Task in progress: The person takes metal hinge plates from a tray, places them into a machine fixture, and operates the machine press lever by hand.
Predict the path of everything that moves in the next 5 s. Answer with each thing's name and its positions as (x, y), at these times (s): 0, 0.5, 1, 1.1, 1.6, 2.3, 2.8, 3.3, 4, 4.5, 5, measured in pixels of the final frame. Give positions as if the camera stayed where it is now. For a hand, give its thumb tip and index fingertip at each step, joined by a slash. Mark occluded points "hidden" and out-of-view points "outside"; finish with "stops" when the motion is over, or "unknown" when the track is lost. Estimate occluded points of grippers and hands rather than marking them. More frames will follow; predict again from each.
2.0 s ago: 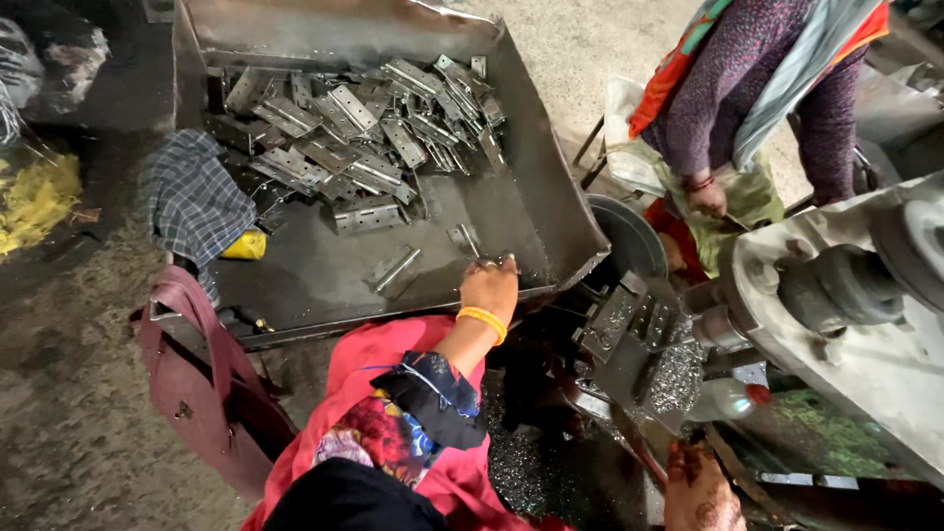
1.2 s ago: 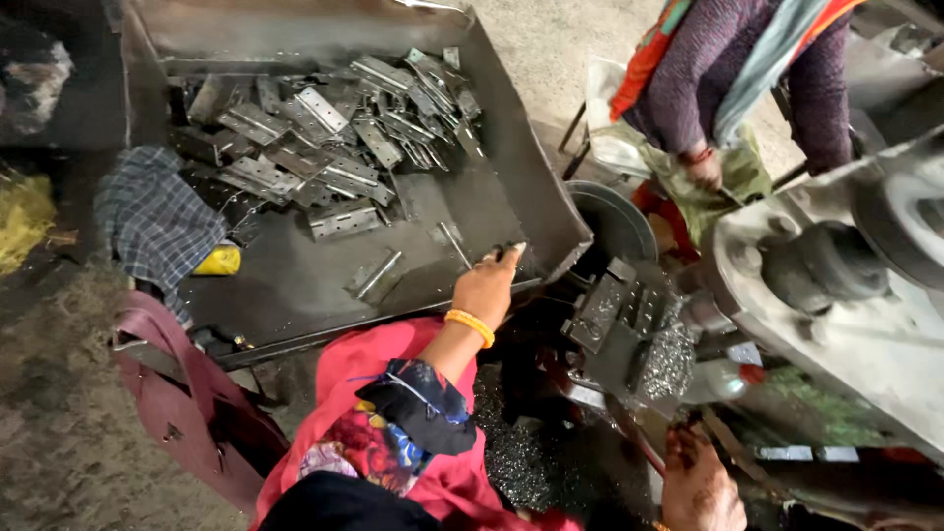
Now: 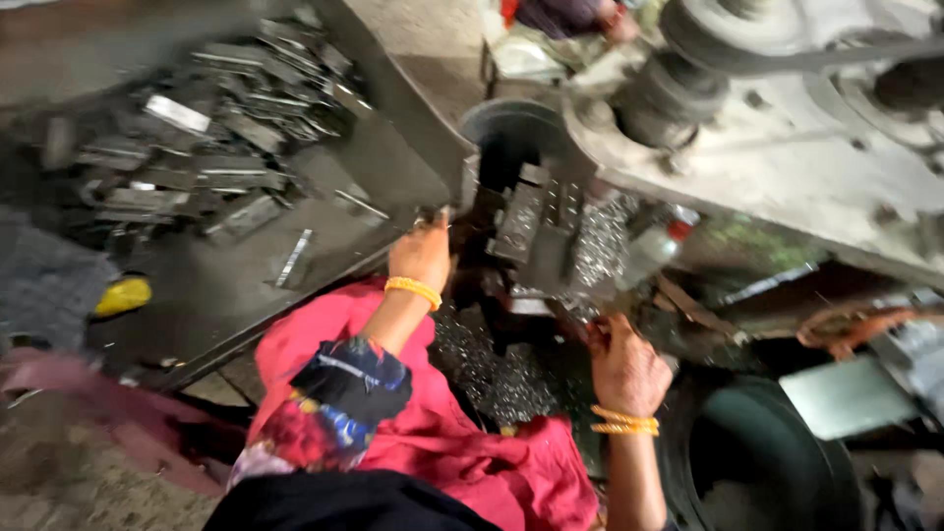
steel hinge plate: (431, 220) (542, 239) (535, 222) (533, 224) (533, 231) (536, 218) (551, 208) (547, 198) (514, 202) (573, 237) (563, 242)
bent metal press lever: (581, 329) (576, 322) (556, 347) (557, 349) (571, 350) (560, 360) (564, 363) (562, 374) (568, 302) (620, 295) (670, 288)
left hand: (439, 230)/(439, 219) (548, 291)/(545, 250) (541, 258)/(534, 230) (541, 259)/(533, 231) (547, 269)/(537, 239) (544, 249)/(539, 228) (545, 239)/(548, 216) (547, 231)/(547, 209) (527, 239)/(525, 220) unknown
right hand: (592, 328)/(605, 327) (583, 338)/(595, 322) (555, 374)/(572, 368) (559, 377)/(573, 375) (556, 375)/(577, 378) (552, 387)/(569, 391) (556, 394)/(570, 392) (552, 402)/(569, 408) (551, 316)/(568, 321) (576, 282)/(599, 275) (562, 279)/(571, 276)

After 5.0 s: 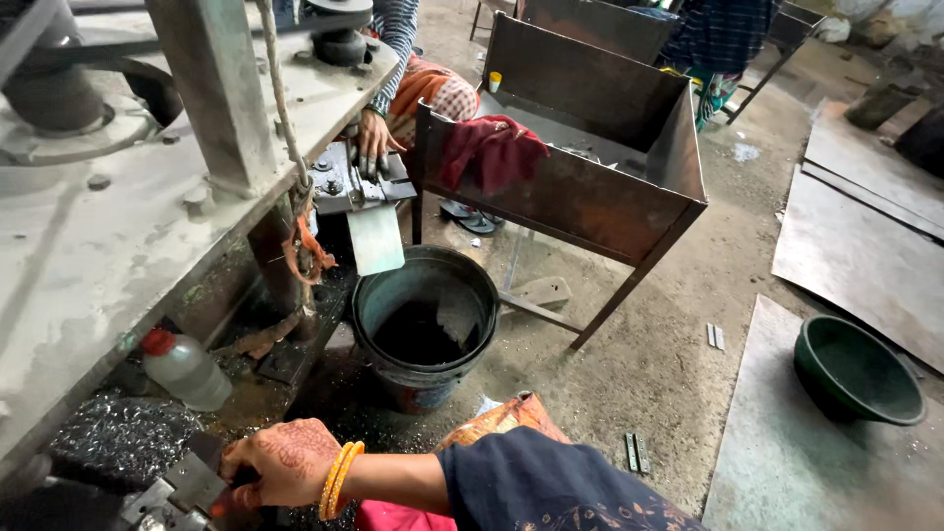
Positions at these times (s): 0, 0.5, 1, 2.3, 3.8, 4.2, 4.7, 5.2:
steel hinge plate: (177, 499) (220, 426) (203, 450) hidden outside outside (176, 530) (168, 522)
bent metal press lever: (223, 496) (234, 435) (234, 435) (223, 471) (237, 483) (228, 484) (232, 488) (234, 492)
right hand: (226, 512)/(233, 487) (252, 425)/(262, 407) (391, 156)/(387, 143) (257, 483)/(248, 453) (286, 461)/(288, 444) stops

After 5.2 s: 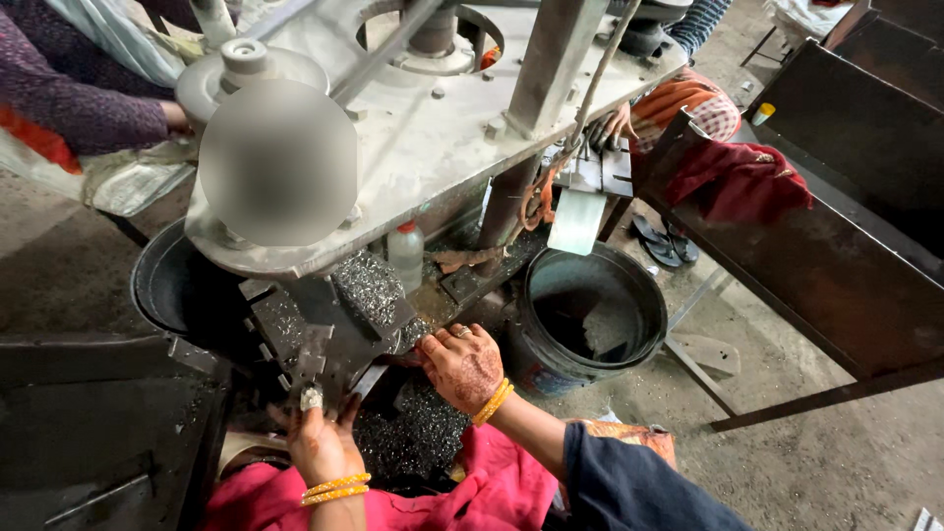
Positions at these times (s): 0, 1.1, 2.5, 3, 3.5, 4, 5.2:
steel hinge plate: (311, 366) (322, 375) (339, 352) (347, 341) (344, 342) (340, 341) (323, 317)
bent metal press lever: (407, 360) (407, 358) (412, 362) (420, 365) (428, 379) (467, 410) (467, 384)
left hand: (313, 399)/(303, 381) (317, 397)/(309, 378) (387, 382)/(356, 356) (384, 359)/(352, 349) (365, 360)/(344, 339) (375, 360)/(343, 351) (348, 337)/(331, 319)
right hand: (422, 355)/(427, 345) (423, 365)/(424, 348) (427, 374)/(427, 360) (438, 372)/(440, 362) (447, 377)/(452, 362) (472, 425)/(489, 409) (476, 406)/(488, 388)

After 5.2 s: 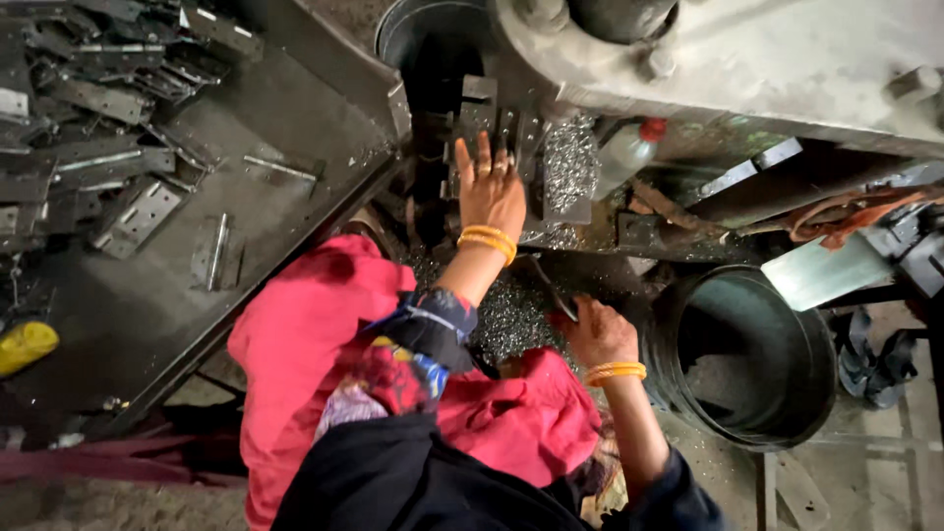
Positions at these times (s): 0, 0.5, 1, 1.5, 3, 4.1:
steel hinge plate: (280, 171) (280, 171) (280, 171) (257, 169) (315, 183) (295, 175)
bent metal press lever: (561, 304) (554, 320) (569, 284) (584, 285) (583, 286) (571, 286)
left hand: (509, 182)/(504, 156) (521, 173)/(514, 147) (363, 171)/(355, 161) (350, 191)/(288, 153) (330, 181)/(327, 166) (321, 194)/(318, 170)
right hand: (555, 328)/(575, 322) (551, 339)/(569, 331) (587, 299)/(602, 289) (611, 282)/(625, 271) (609, 283)/(626, 271) (596, 287)/(610, 279)

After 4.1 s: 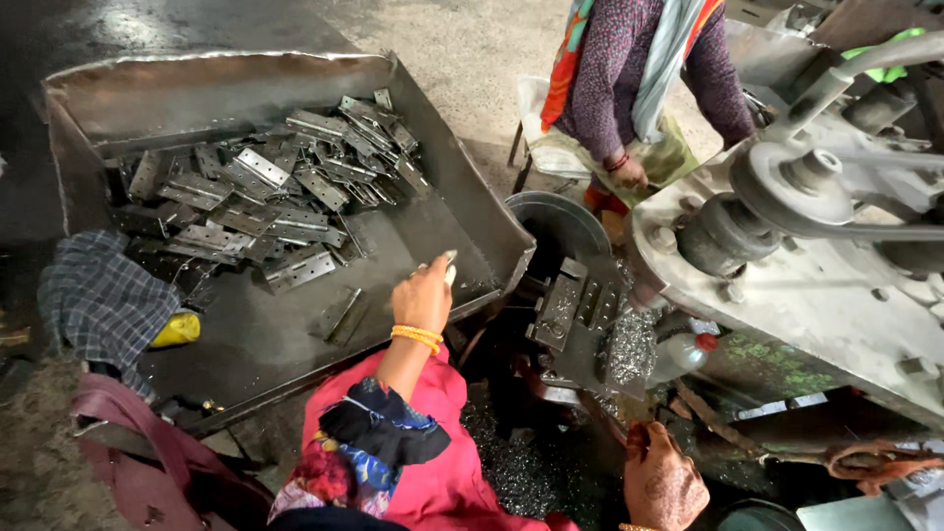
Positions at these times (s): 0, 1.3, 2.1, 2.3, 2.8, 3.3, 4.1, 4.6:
steel hinge plate: (441, 265) (573, 316) (571, 312) (571, 310) (570, 293) (574, 298) (563, 336) (571, 317)
bent metal press lever: (611, 425) (582, 462) (578, 443) (572, 467) (576, 463) (584, 466) (595, 421) (575, 459)
left hand: (442, 285)/(446, 269) (577, 354)/(567, 325) (573, 345)/(568, 322) (575, 344)/(572, 317) (573, 328)/(573, 307) (576, 343)/(576, 316) (573, 364)/(562, 350) (581, 351)/(570, 320)
right hand: (634, 431)/(645, 429) (579, 474)/(595, 463) (582, 473)/(593, 476) (570, 480)/(581, 483) (573, 477)/(585, 482) (583, 483)/(600, 485) (602, 429)/(619, 424) (570, 475)/(589, 479)

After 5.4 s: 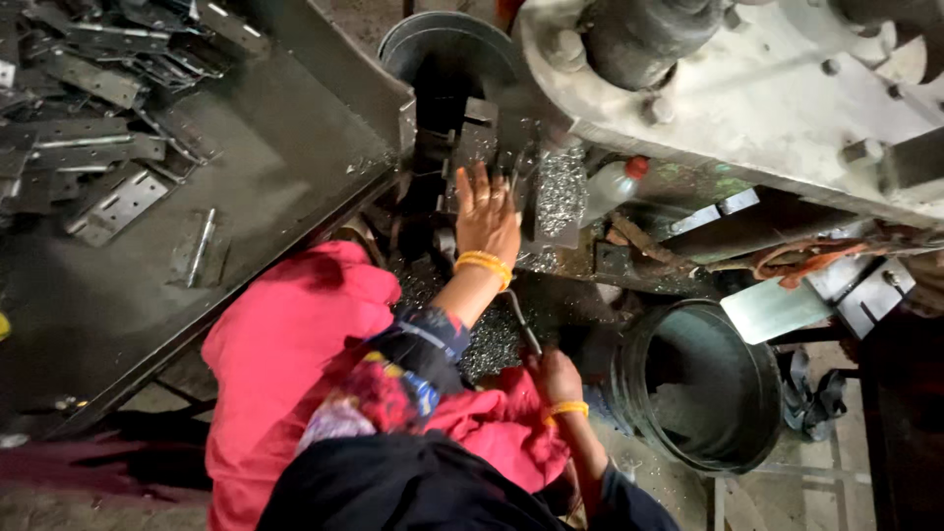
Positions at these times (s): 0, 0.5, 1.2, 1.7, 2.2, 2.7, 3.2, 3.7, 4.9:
steel hinge plate: (501, 171) (503, 161) (509, 137) hidden hidden hidden hidden hidden hidden
steel hinge plate: (199, 248) (199, 248) (199, 248) (199, 248) (237, 221) (370, 183) (502, 210) (506, 195) (513, 160)
bent metal press lever: (529, 338) (532, 333) (531, 302) (549, 308) (549, 311) (532, 302) (540, 317) (528, 342) (517, 345)
left hand: (512, 217)/(509, 181) (508, 203)/(505, 172) (512, 183)/(510, 151) (311, 185)/(307, 196) (270, 230)/(223, 202) (365, 186)/(356, 166) (521, 255)/(511, 214) (512, 236)/(499, 195) (501, 195)/(503, 165)
right hand: (526, 348)/(544, 354) (524, 349)/(541, 352) (532, 328)/(550, 330) (556, 331)/(580, 312) (556, 325)/(580, 307) (543, 319)/(567, 313) (535, 333)/(558, 311) (522, 362)/(534, 359) (510, 361)/(525, 366)

